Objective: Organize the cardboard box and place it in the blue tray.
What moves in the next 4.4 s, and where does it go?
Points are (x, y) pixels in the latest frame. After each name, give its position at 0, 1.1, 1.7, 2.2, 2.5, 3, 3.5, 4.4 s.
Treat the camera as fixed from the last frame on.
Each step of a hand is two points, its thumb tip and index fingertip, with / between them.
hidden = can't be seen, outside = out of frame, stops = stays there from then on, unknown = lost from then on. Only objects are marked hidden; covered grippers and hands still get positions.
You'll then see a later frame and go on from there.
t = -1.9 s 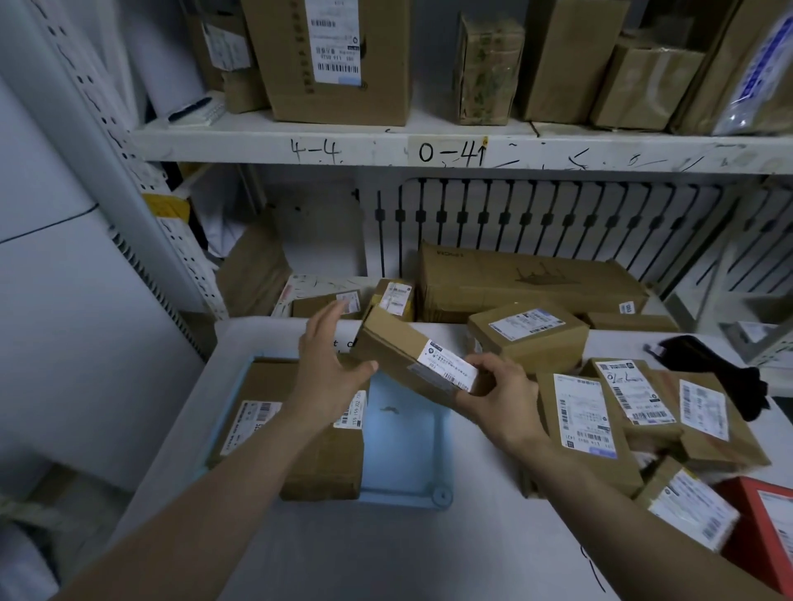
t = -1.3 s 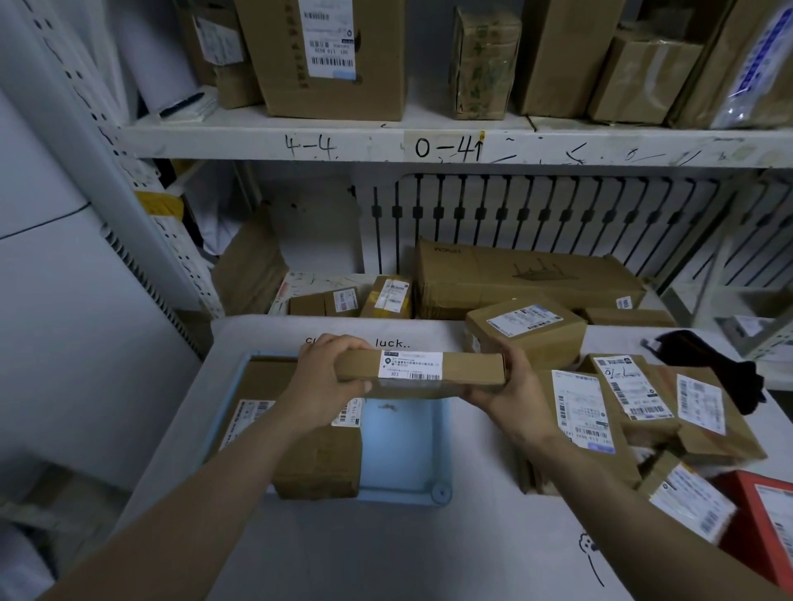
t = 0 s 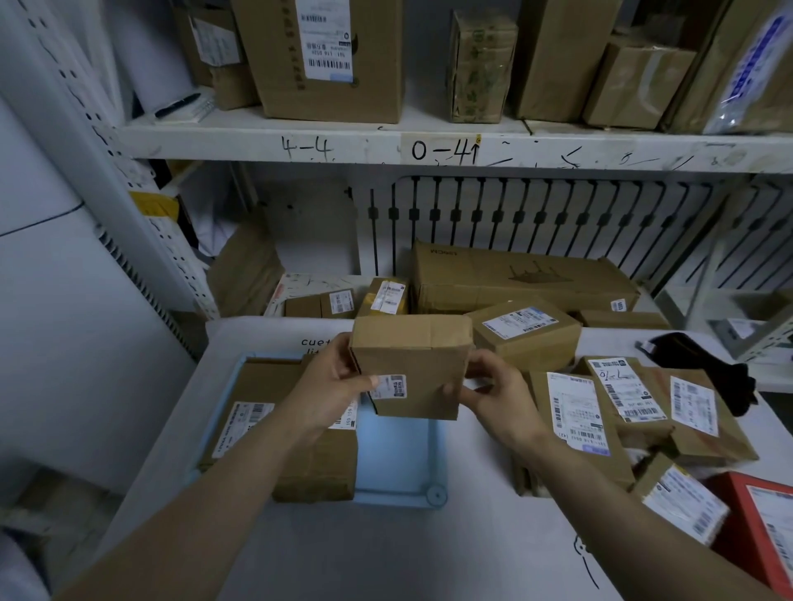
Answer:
flat cardboard box with wraparound label: (411, 364) (417, 385) (406, 369) (424, 359) (413, 364) (425, 364) (409, 354) (231, 403)
left hand: (379, 380)/(377, 338) (359, 380)/(362, 350) (357, 373)/(336, 314) (380, 375)/(385, 341) (371, 370)/(374, 336) (372, 384)/(386, 356) (364, 408)/(379, 353) (242, 410)/(247, 419)
right hand: (446, 384)/(449, 361) (466, 397)/(480, 351) (450, 381)/(459, 345) (445, 376)/(471, 311) (449, 378)/(452, 346) (472, 347)/(447, 360) (446, 393)/(442, 348) (291, 402)/(289, 404)

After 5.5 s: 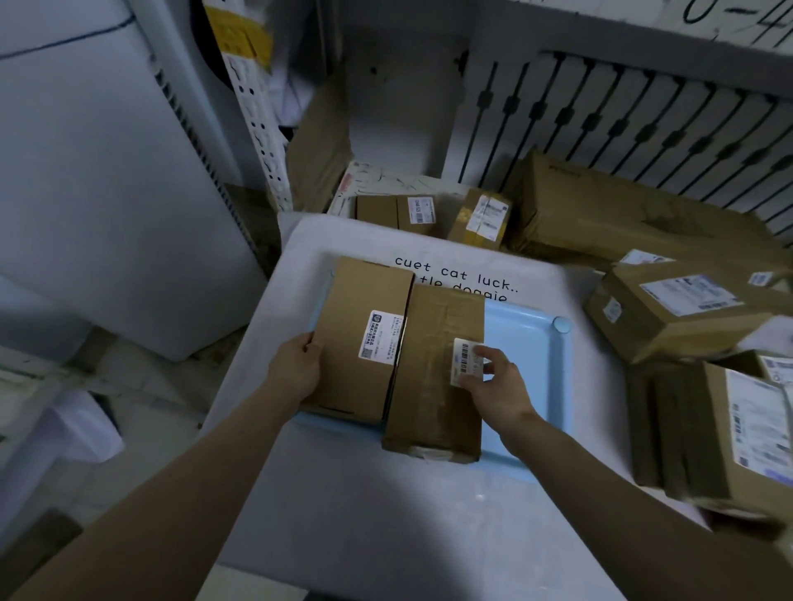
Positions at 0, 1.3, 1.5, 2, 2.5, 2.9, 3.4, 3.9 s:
flat cardboard box with wraparound label: (359, 338) (404, 342) stops
cardboard box with K-9575 sticker: (679, 312) (679, 312) (679, 310) (673, 311) (622, 353) (628, 390) (645, 386) (648, 361)
left hand: (314, 337)/(319, 336) (703, 311)/(672, 343) (697, 310)/(648, 333) (688, 330)/(668, 344) (659, 398)/(622, 409) (639, 372)/(580, 385) (664, 440)/(606, 360) (638, 453)/(608, 347)
right hand: (464, 374)/(475, 347) (777, 416)/(761, 418) outside/(776, 421) (725, 396)/(698, 405) (668, 378)/(628, 386) (702, 422)/(649, 424) (723, 478)/(674, 385) (724, 485)/(715, 357)

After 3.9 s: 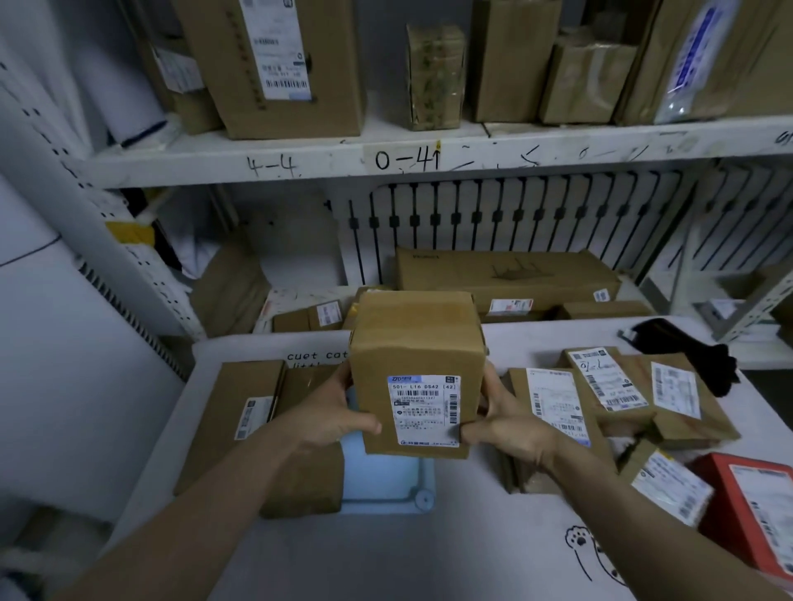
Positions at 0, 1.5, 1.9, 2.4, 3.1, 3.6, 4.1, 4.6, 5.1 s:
left hand: (385, 434)/(380, 369) (393, 410)/(393, 312) (371, 421)/(368, 330) (383, 423)/(367, 319) (399, 418)/(395, 308) (375, 415)/(368, 322) (376, 423)/(360, 320) (399, 424)/(401, 320) (380, 421)/(372, 330)
right hand: (454, 442)/(452, 355) (436, 414)/(457, 304) (447, 427)/(480, 322) (446, 416)/(469, 323) (441, 414)/(456, 307) (444, 434)/(467, 321) (455, 431)/(463, 325) (435, 427)/(442, 322) (445, 411)/(483, 309)

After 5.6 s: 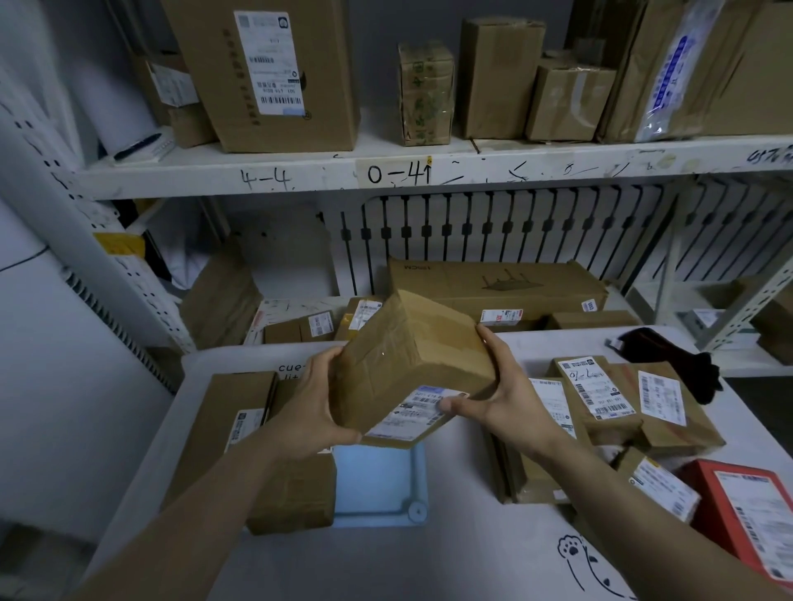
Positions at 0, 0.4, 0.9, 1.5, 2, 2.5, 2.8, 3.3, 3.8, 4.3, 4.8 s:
flat cardboard box with wraparound label: (224, 427) (224, 427) (224, 427) (224, 427) (224, 427) (224, 427) (224, 427) (224, 427) (231, 434) (261, 482) (261, 482)
cardboard box with K-9575 sticker: (410, 369) (413, 371) (405, 369) (369, 361) (377, 367) (352, 370) (321, 390) (295, 412) (306, 405) (265, 393) (250, 399)
left hand: (370, 439)/(350, 344) (378, 430)/(366, 374) (376, 391)/(378, 392) (321, 370)/(385, 407) (307, 373)/(365, 415) (314, 391)/(326, 392) (264, 402)/(279, 411) (187, 466)/(173, 484) (212, 474)/(201, 480) (207, 433)/(227, 442) (189, 422)/(222, 428)
right hand: (441, 407)/(473, 327) (434, 379)/(453, 336) (448, 352)/(450, 340) (421, 338)/(419, 300) (417, 319)/(411, 306) (388, 337)/(395, 359) (345, 383)/(349, 395) (313, 403)/(316, 413) (320, 399)/(329, 404) (274, 388)/(294, 390) (268, 388)/(282, 393)

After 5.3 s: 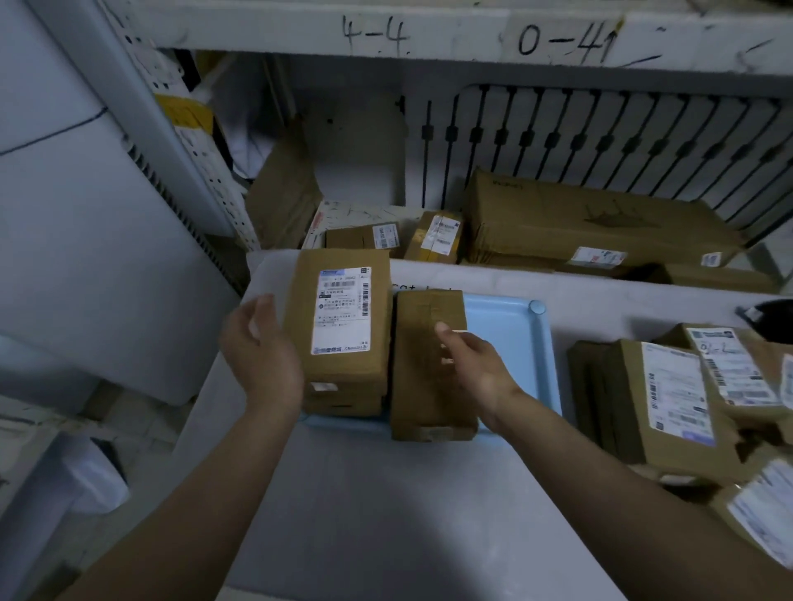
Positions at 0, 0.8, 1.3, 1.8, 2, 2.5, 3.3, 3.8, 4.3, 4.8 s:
cardboard box with heart logo: (672, 406) (672, 406) (666, 412) (662, 394) (645, 392) (600, 361) (607, 354) (598, 364) (595, 361) (597, 352)
left hand: (260, 298)/(273, 292) (611, 435)/(609, 435) (645, 436)/(649, 436) (621, 389)/(613, 398) (648, 380)/(608, 371) (607, 415)/(566, 307) (602, 396)/(616, 261) (581, 409)/(589, 295) (555, 422)/(556, 310) (577, 412)/(560, 278)
right hand: (439, 321)/(434, 338) (697, 435)/(732, 437) (674, 421)/(695, 431) (699, 428)/(682, 421) (686, 434)/(658, 396) (639, 434)/(643, 346) (612, 407)/(652, 302) (613, 412)/(659, 295) (639, 427)/(681, 313) (628, 413)/(666, 297)

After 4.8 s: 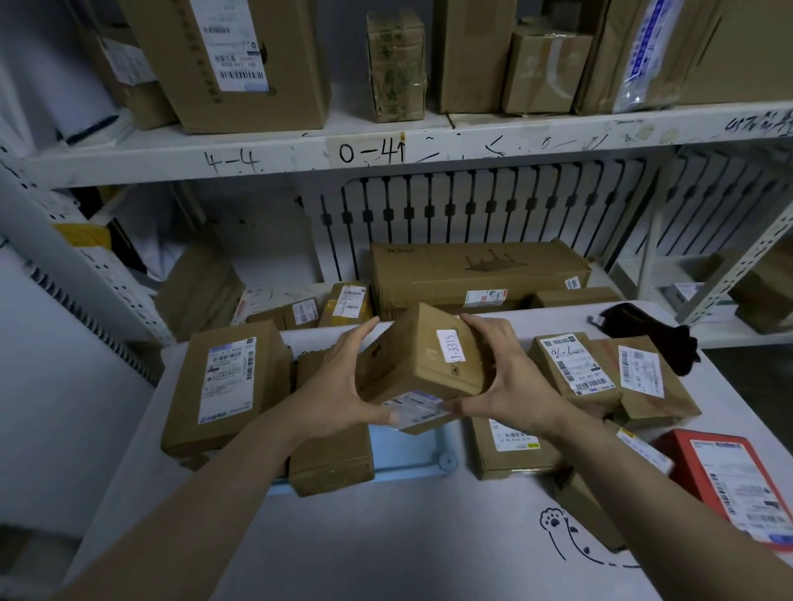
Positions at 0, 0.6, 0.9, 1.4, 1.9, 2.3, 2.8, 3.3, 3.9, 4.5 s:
cardboard box with heart logo: (421, 367) (424, 373) (422, 375) (428, 374) (428, 381) (424, 372) (426, 374) (420, 373) (390, 376) (420, 365)
left hand: (404, 417)/(380, 315) (412, 413)/(404, 313) (396, 418)/(390, 326) (402, 415)/(379, 313) (406, 419)/(398, 327) (393, 421)/(381, 334) (398, 434)/(380, 360) (400, 423)/(385, 348) (372, 417)/(390, 371) (397, 416)/(370, 322)
right hand: (443, 408)/(458, 315) (438, 412)/(442, 305) (446, 422)/(463, 316) (458, 423)/(468, 328) (445, 421)/(455, 318) (450, 417)/(480, 319) (455, 397)/(467, 327) (446, 396)/(459, 311) (435, 402)/(435, 332) (478, 330)/(444, 335)

